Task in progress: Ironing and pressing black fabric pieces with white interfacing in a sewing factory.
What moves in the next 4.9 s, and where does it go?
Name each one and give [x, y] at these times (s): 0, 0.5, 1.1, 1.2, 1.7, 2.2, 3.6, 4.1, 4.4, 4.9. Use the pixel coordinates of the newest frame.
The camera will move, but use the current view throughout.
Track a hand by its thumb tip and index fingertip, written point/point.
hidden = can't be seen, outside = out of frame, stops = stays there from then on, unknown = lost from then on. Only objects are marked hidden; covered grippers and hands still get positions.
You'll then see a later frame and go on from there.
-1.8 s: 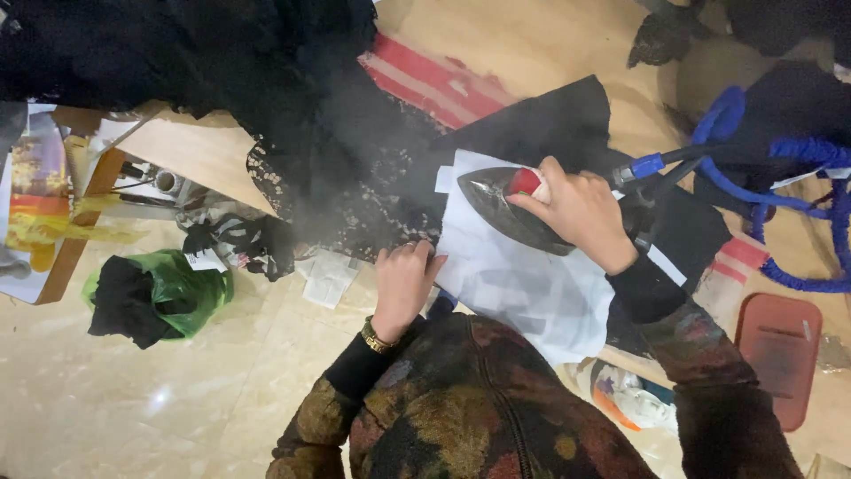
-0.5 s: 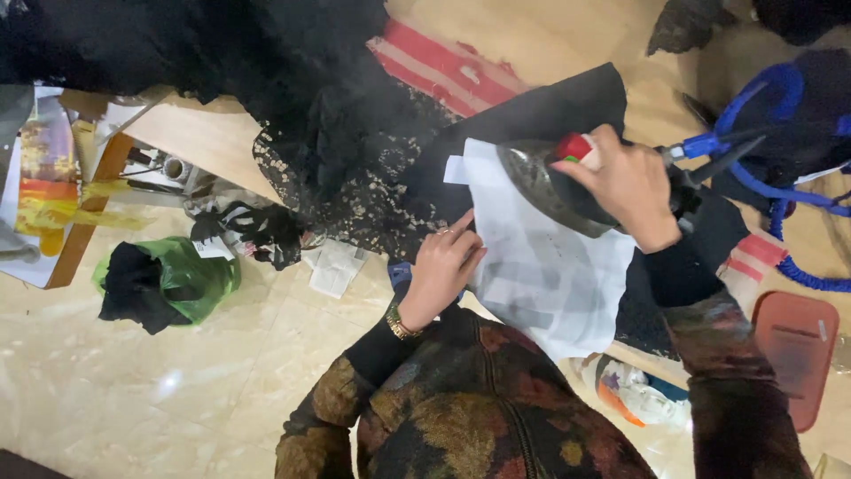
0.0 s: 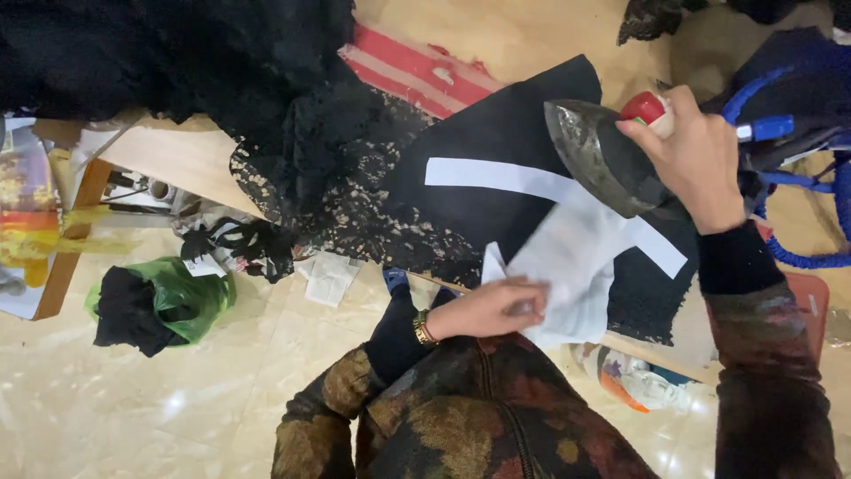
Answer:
steam iron with red handle: [620, 153] [522, 181] [481, 179] [483, 176] [485, 176] [494, 180] [506, 182] [501, 179] [490, 180] [485, 178]
white pressing cloth: [558, 273] [580, 319] [557, 320] [555, 322] [527, 339] [496, 337] outside outside [401, 18] [401, 18]
left hand: [538, 322]/[529, 324] [531, 320]/[528, 325] [515, 300]/[513, 307] [527, 299]/[525, 309] [519, 298]/[519, 306] [496, 341]/[506, 302] outside [422, 61]/[415, 8] [366, 143]/[365, 124] [392, 227]/[391, 213]
right hand: [623, 125]/[670, 110] [495, 178]/[523, 145] [450, 184]/[483, 158] [447, 180]/[480, 155] [442, 177]/[476, 151] [447, 169]/[475, 137] [462, 147]/[487, 142] [456, 153]/[478, 137] [452, 154]/[471, 134] [461, 142]/[475, 148]

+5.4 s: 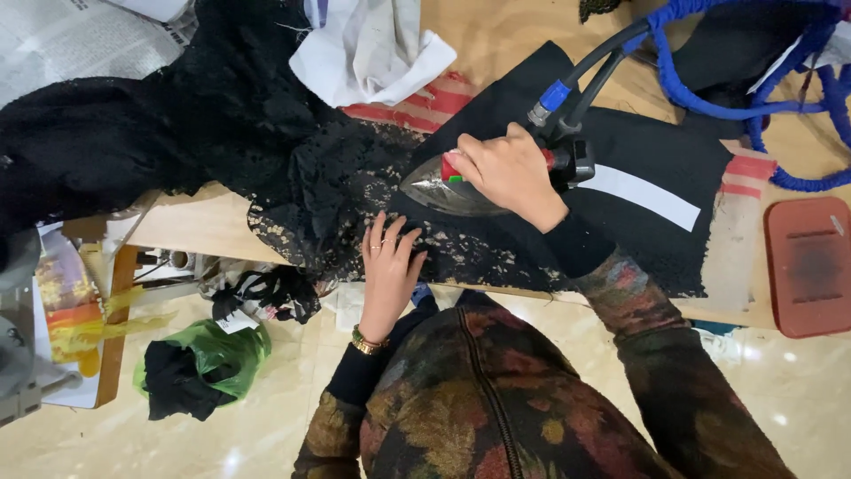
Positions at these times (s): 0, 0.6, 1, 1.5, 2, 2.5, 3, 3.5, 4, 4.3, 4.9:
left hand: [424, 250]/[417, 232] [426, 252]/[419, 233] [430, 251]/[423, 231] [431, 251]/[425, 228] [431, 252]/[422, 225] [431, 248]/[418, 218] [378, 119]/[407, 112] [364, 114]/[382, 107] [370, 115]/[382, 112] [382, 115]/[403, 113] [421, 117]/[434, 118]
right hand: [452, 154]/[470, 159] [444, 176]/[469, 153] [442, 158]/[467, 147] [440, 163]/[469, 144] [440, 162]/[470, 145] [442, 163]/[471, 147] [442, 157]/[481, 156] [442, 162]/[459, 120] [399, 275]/[404, 249] stops

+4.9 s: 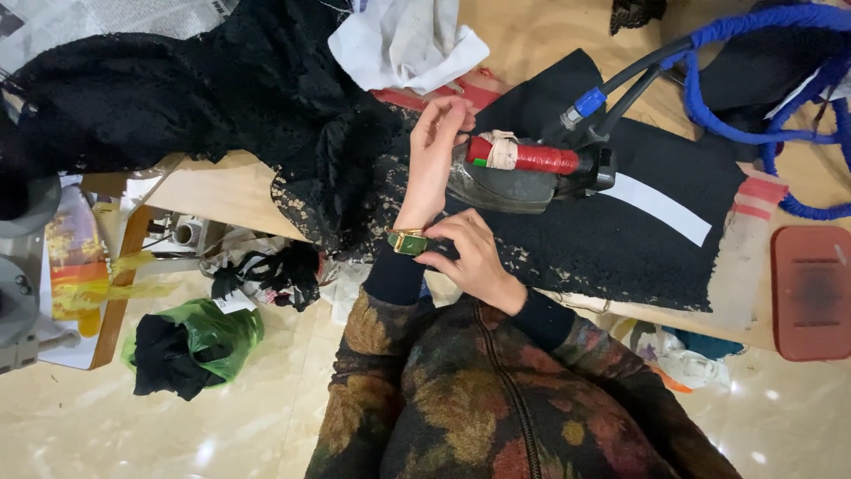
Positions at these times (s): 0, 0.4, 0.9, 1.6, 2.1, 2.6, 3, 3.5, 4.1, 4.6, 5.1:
steam iron with red handle: [519, 172] [519, 172] [505, 170] [505, 166] [531, 172] [563, 184] [553, 179] [511, 165] [511, 165] [521, 165] [521, 167]
left hand: [460, 103]/[471, 106] [453, 107]/[466, 108] [407, 134]/[413, 130] [450, 217]/[444, 208] [476, 229]/[464, 203] [492, 231]/[472, 196] [485, 229]/[462, 194] [472, 211]/[454, 208] [554, 271]/[560, 260] [621, 198]/[635, 176] [594, 91]/[617, 73]
right hand: [417, 255]/[427, 231] [442, 235]/[451, 209] [478, 173]/[498, 142] [478, 173]/[499, 148] [507, 175]/[526, 148] [540, 183]/[560, 160] [524, 181]/[545, 158] [477, 163]/[497, 142] [471, 166]/[495, 142] [469, 166]/[487, 134] [470, 170]/[488, 138]

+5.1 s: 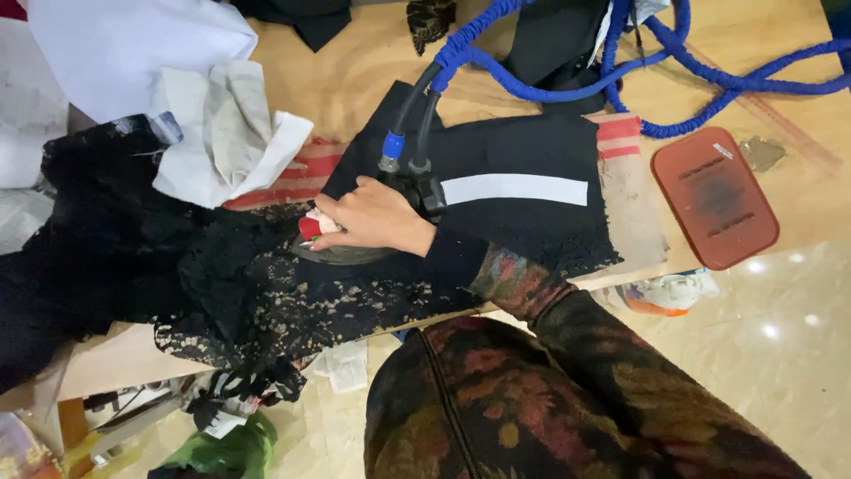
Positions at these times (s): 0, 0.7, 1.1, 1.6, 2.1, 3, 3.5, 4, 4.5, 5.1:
steam iron with red handle: [363, 226] [361, 226] [359, 222] [362, 221] [357, 225] [354, 229] [363, 230] [374, 233] [361, 228] [429, 206]
left hand: [320, 182]/[339, 152] [164, 242]/[178, 213] [184, 219]/[201, 202] [216, 203]/[226, 195] [181, 256]/[190, 250] [288, 311]/[296, 307] [294, 309]/[300, 304] [282, 311]/[291, 306] [325, 287]/[315, 280] [373, 279]/[345, 259]
right hand: [315, 253]/[327, 211] [315, 248]/[333, 206] [319, 244]/[338, 204] [319, 244]/[339, 203] [316, 246]/[337, 209] [322, 257]/[332, 221] [337, 266]/[342, 226] [347, 268]/[348, 228] [325, 254]/[331, 214] [396, 228]/[408, 190]

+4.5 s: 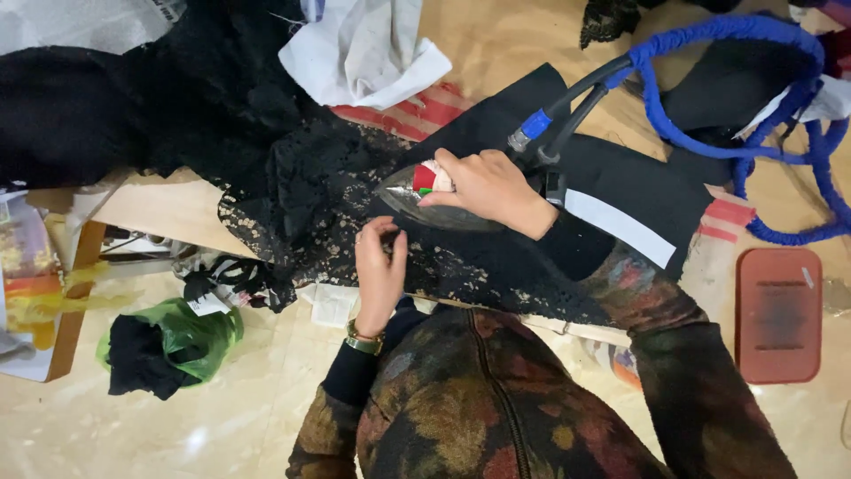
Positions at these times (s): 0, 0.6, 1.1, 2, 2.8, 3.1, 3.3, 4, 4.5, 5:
steam iron with red handle: [457, 194] [529, 204] [578, 220] [485, 195] [464, 189] [460, 191] [465, 189] stops
left hand: [398, 233]/[392, 222] [444, 247]/[427, 216] [451, 249]/[433, 210] [428, 240]/[396, 207] [523, 294]/[513, 289] [570, 268]/[604, 246] [584, 273]/[606, 234] [595, 239]/[589, 217] [611, 272]/[623, 234] [610, 271]/[622, 234]
right hand: [423, 205]/[441, 168] [500, 211]/[523, 181] [562, 233]/[582, 201] [453, 212]/[472, 173] [411, 199]/[438, 152] [413, 200]/[441, 158] [419, 201]/[440, 155] [595, 240]/[605, 219] [701, 237]/[711, 231] [679, 237]/[687, 234]

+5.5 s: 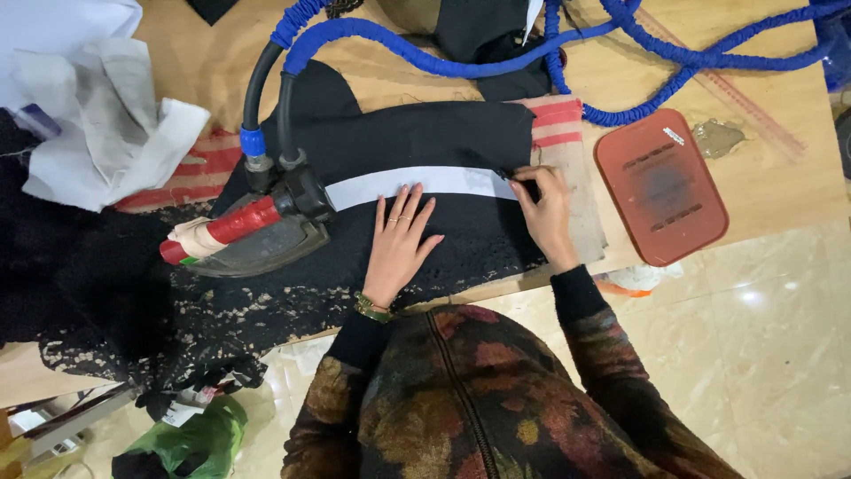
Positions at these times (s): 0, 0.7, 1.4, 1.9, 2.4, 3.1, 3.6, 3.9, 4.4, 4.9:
left hand: [445, 236]/[437, 199] [492, 188]/[474, 178] [476, 203]/[460, 194] [451, 225]/[438, 214] [439, 233]/[426, 223] [426, 240]/[418, 228] [414, 245]/[406, 230] [412, 247]/[405, 231] [404, 249]/[399, 234] [401, 249]/[396, 235]
right hand: [512, 180]/[516, 176] [512, 194]/[514, 191] [528, 152]/[534, 162] [529, 142]/[535, 149] [527, 143]/[533, 148] [525, 142]/[530, 149] [525, 142]/[531, 148] [525, 142]/[531, 149] [529, 139]/[533, 146] [524, 134]/[534, 135]

